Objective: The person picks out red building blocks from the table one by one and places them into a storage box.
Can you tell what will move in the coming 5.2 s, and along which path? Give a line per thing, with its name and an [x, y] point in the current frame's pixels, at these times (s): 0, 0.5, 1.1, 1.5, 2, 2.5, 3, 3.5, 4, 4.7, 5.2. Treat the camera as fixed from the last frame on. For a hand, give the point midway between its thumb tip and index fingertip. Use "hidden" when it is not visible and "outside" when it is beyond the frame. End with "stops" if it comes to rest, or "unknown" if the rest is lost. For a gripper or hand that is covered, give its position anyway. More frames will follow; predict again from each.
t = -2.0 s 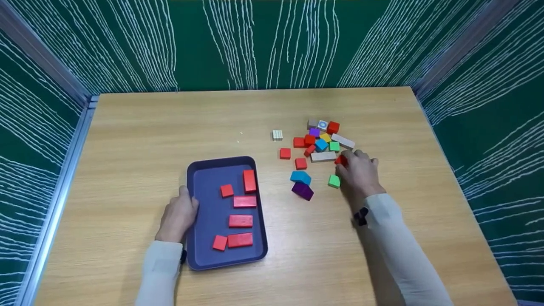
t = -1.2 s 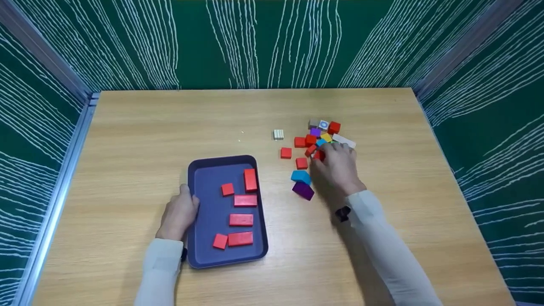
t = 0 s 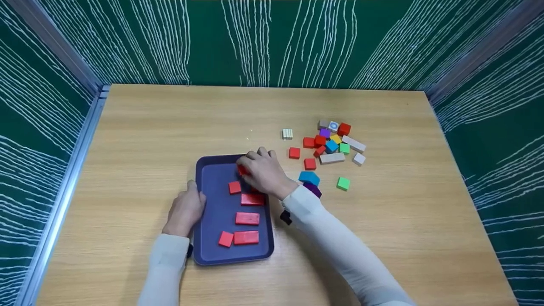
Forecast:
small red cube: [320, 141] [320, 141] [320, 141] [319, 140] [319, 140] [319, 140] [303, 137] [248, 169] [224, 202] [226, 206] [226, 206]
right hand: [250, 168] [251, 174] [261, 160] [302, 146] [327, 136] [328, 138] [311, 136] [259, 166] [234, 201] [248, 185] [306, 157]

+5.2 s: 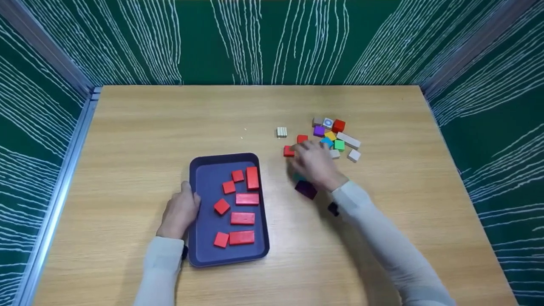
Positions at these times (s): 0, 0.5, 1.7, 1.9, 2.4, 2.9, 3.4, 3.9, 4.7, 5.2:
thin red block: [315, 148] [316, 148] [248, 174] [243, 180] [242, 185] stops
small red cube: [288, 151] [288, 151] [288, 151] [288, 151] [288, 151] [288, 151] [288, 151] [288, 150] [250, 155] [211, 180]
right hand: [301, 155] [323, 146] [255, 170] [250, 177] [250, 184] [254, 178] [291, 153] [300, 148] [264, 153] [226, 176]

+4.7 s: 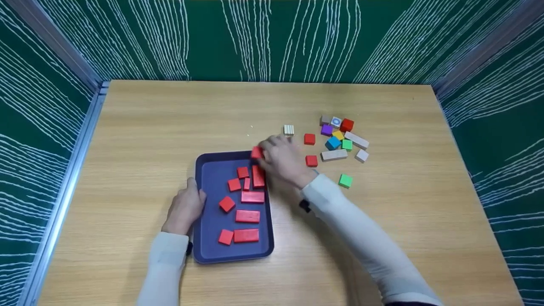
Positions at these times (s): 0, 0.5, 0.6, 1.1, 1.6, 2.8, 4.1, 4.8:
small red cube: [257, 153] [217, 177] [215, 181] [218, 188] stops
small red cube: [347, 125] [347, 125] [347, 125] [347, 125] [347, 125] [344, 126] [288, 127] [227, 158]
right hand: [271, 151] [232, 174] [230, 177] [230, 182] [242, 171] [355, 123] [302, 127] [238, 156]

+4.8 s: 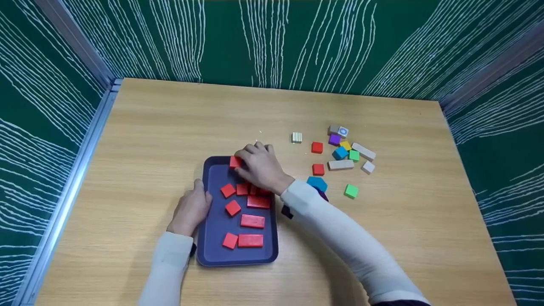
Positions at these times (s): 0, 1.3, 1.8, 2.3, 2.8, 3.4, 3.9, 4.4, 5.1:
small red cube: [317, 147] hidden [316, 147] [308, 149] [261, 178] [223, 224] [223, 227] [227, 224] [227, 224]
right hand: [247, 160] [305, 145] [326, 144] [317, 147] [271, 175] [233, 222] [233, 223] [258, 199] [330, 166]

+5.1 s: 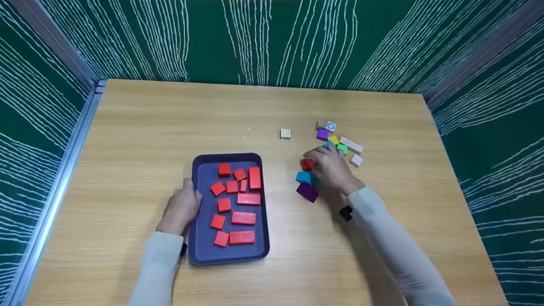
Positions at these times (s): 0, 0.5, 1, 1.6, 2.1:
small red cube: [307, 164] [306, 162] [280, 180] [257, 244] [259, 250]
right hand: [319, 160] [319, 161] [293, 180] [269, 241] [269, 246]

